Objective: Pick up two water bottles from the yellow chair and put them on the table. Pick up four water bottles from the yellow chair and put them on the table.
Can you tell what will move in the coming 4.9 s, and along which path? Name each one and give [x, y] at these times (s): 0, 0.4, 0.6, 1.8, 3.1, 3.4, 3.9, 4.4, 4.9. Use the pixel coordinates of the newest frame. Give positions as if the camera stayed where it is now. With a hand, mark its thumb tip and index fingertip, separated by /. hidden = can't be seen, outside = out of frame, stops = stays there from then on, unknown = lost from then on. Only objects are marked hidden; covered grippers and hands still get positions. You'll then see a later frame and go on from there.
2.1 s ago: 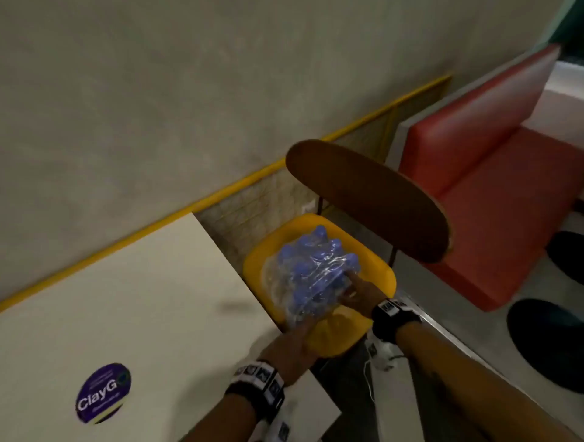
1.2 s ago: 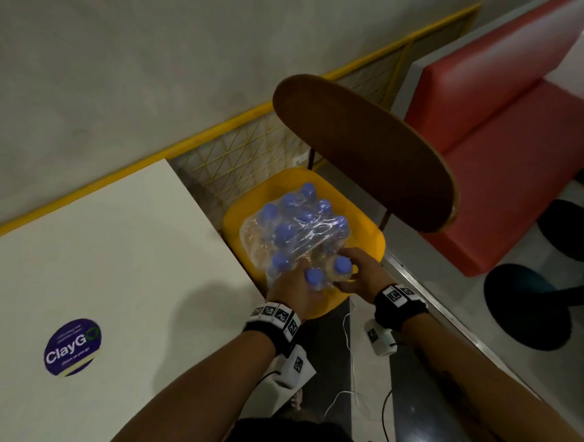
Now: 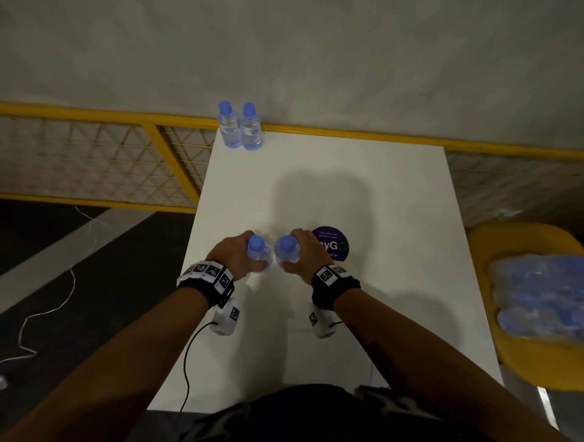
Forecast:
small blue-capped water bottle: hidden hidden hidden [556, 325] [413, 315] [280, 292] [250, 275] [257, 267] [251, 268]
small blue-capped water bottle: hidden hidden hidden outside [495, 348] [357, 302] [290, 275] [285, 271] [285, 276]
left hand: [271, 265]/[260, 248] [274, 263]/[258, 247] [275, 259]/[241, 230] outside/[543, 316] [433, 335]/[421, 324] [302, 312]/[288, 295] [270, 286]/[257, 284] [267, 283]/[260, 276] [301, 336]/[278, 338]
right hand: [279, 265]/[289, 245] [277, 262]/[290, 239] [300, 270]/[317, 240] outside [488, 369]/[490, 339] [350, 326]/[355, 298] [278, 290]/[288, 287] [272, 288]/[281, 283] [349, 312]/[356, 300]

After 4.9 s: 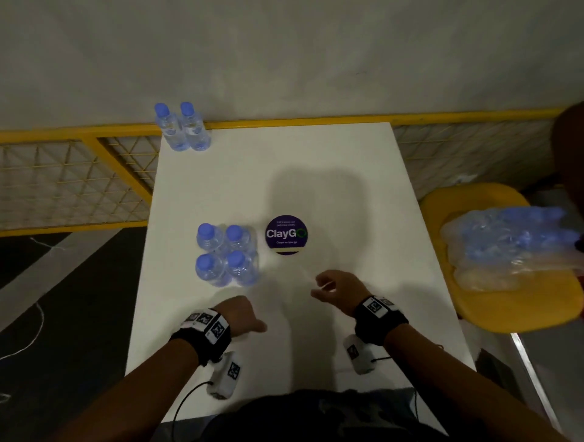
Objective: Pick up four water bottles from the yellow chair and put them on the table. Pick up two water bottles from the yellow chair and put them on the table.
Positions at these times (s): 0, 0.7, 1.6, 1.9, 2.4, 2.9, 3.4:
small blue-capped water bottle: hidden hidden [545, 295] [456, 262] [291, 238] [263, 239] [260, 240]
small blue-capped water bottle: hidden hidden [559, 298] [488, 294] [316, 277] [270, 269] [269, 270]
left hand: [268, 326]/[244, 332] [537, 308]/[508, 281] [543, 317]/[535, 293] [450, 283]/[445, 256] [289, 249]/[284, 236] [257, 251]/[265, 241] [258, 247]/[262, 244]
right hand: [311, 294]/[319, 282] [534, 274]/[540, 268] [543, 312]/[558, 288] [478, 311]/[483, 285] [312, 299]/[315, 269] [265, 288]/[269, 261] [271, 286]/[273, 248]

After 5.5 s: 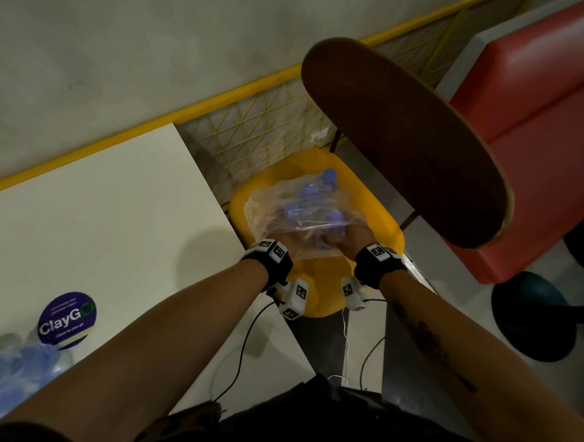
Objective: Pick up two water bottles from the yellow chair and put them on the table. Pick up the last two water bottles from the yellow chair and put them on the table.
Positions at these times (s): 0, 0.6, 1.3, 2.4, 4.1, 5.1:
small blue-capped water bottle: [295, 219] [273, 310] [20, 353] hidden hidden hidden
small blue-capped water bottle: [332, 227] [311, 317] [51, 395] [58, 384] stops
small blue-capped water bottle: hidden [308, 198] [308, 198] [308, 198] hidden [310, 310]
small blue-capped water bottle: [327, 182] [327, 182] [327, 182] [327, 182] hidden [345, 295]
left hand: [316, 230]/[301, 238] [278, 338]/[262, 310] [12, 392]/[6, 360] [15, 372]/[36, 334] unknown
right hand: [323, 241]/[332, 235] [303, 334]/[310, 302] [45, 427]/[58, 393] [95, 397]/[107, 350] unknown

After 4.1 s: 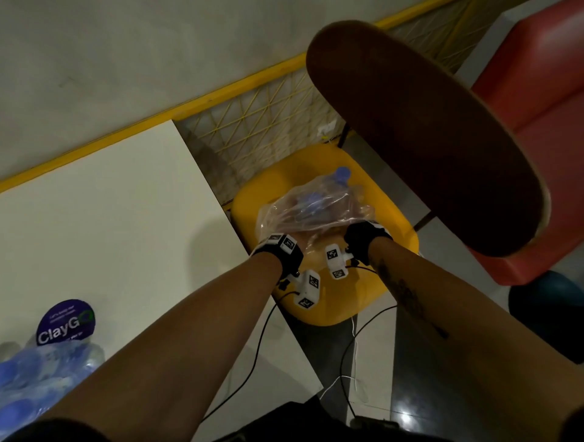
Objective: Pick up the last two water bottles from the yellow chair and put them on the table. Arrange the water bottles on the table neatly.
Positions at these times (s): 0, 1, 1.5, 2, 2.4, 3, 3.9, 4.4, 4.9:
small blue-capped water bottle: hidden [317, 323] [98, 362] [44, 359] [64, 356] [58, 350] stops
small blue-capped water bottle: hidden [355, 307] [204, 383] [87, 385] [87, 382] [81, 377] [89, 372] stops

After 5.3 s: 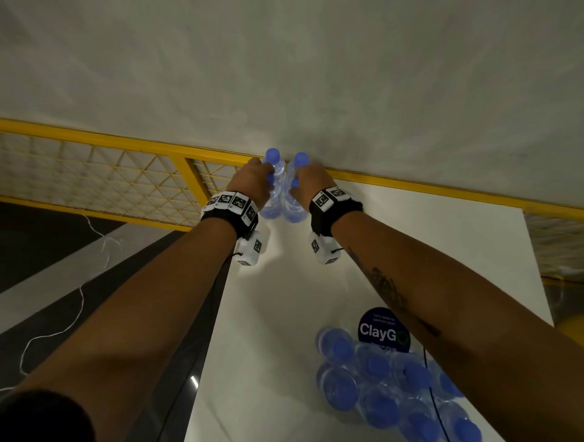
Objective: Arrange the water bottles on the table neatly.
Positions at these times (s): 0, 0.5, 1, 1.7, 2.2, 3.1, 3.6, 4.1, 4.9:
small blue-capped water bottle: [335, 345] [335, 345] [335, 345] [341, 341] [340, 216] [324, 174] stops
small blue-capped water bottle: [339, 386] [339, 386] [339, 386] [335, 393] [344, 266] [322, 205] [324, 205] [338, 215] [338, 215]
small blue-capped water bottle: [372, 362] [372, 362] [372, 362] [372, 362] [372, 362] [372, 362] [372, 362] [372, 362] [380, 302]
small blue-capped water bottle: [379, 406] [379, 406] [379, 406] [379, 406] [379, 406] [379, 406] [379, 406] [379, 406] [381, 376]
left hand: [266, 185]/[270, 176] [271, 189]/[270, 166] [335, 308]/[340, 296] [329, 344]/[340, 330] [343, 210]/[341, 201] [319, 171]/[322, 166] [325, 170]/[330, 149] [375, 352]/[382, 331] [382, 301]/[381, 288]
right hand: [294, 184]/[297, 184] [294, 190]/[303, 177] [328, 327]/[332, 303] [339, 383]/[338, 364] [344, 260]/[350, 247] [324, 189]/[317, 174] [323, 198]/[326, 180] [386, 398]/[386, 389] [391, 367]/[392, 361]

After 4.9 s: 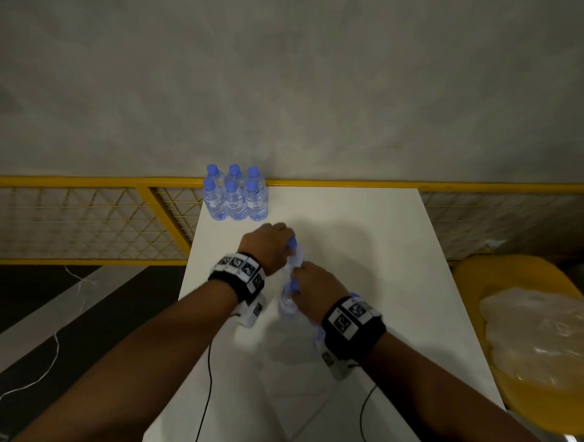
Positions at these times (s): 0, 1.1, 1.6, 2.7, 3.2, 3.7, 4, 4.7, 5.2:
small blue-capped water bottle: [294, 254] [274, 182] [275, 181] [273, 177] stops
small blue-capped water bottle: [290, 297] [274, 203] stops
small blue-capped water bottle: [323, 305] [323, 305] [323, 305] [325, 297] [301, 195] [295, 181] stops
small blue-capped water bottle: [330, 340] [330, 340] [330, 340] [320, 334] [306, 259] [296, 202] stops
small blue-capped water bottle: [354, 299] [354, 299] [354, 299] [354, 299] [354, 299] [354, 299] [354, 299] [354, 299] [356, 312]
left hand: [290, 249]/[291, 242] [266, 176]/[273, 174] [269, 181]/[273, 169] [315, 297]/[321, 284] [297, 185]/[296, 183] [289, 178]/[291, 175] [292, 180]/[294, 177] [327, 240]/[336, 236] [354, 310]/[360, 306]
right hand: [295, 288]/[298, 286] [274, 188]/[271, 178] [274, 201]/[278, 184] [330, 336]/[330, 332] [308, 248]/[311, 244] [295, 188]/[295, 184] [293, 190]/[291, 174] [326, 251]/[329, 251] [357, 340]/[355, 333]

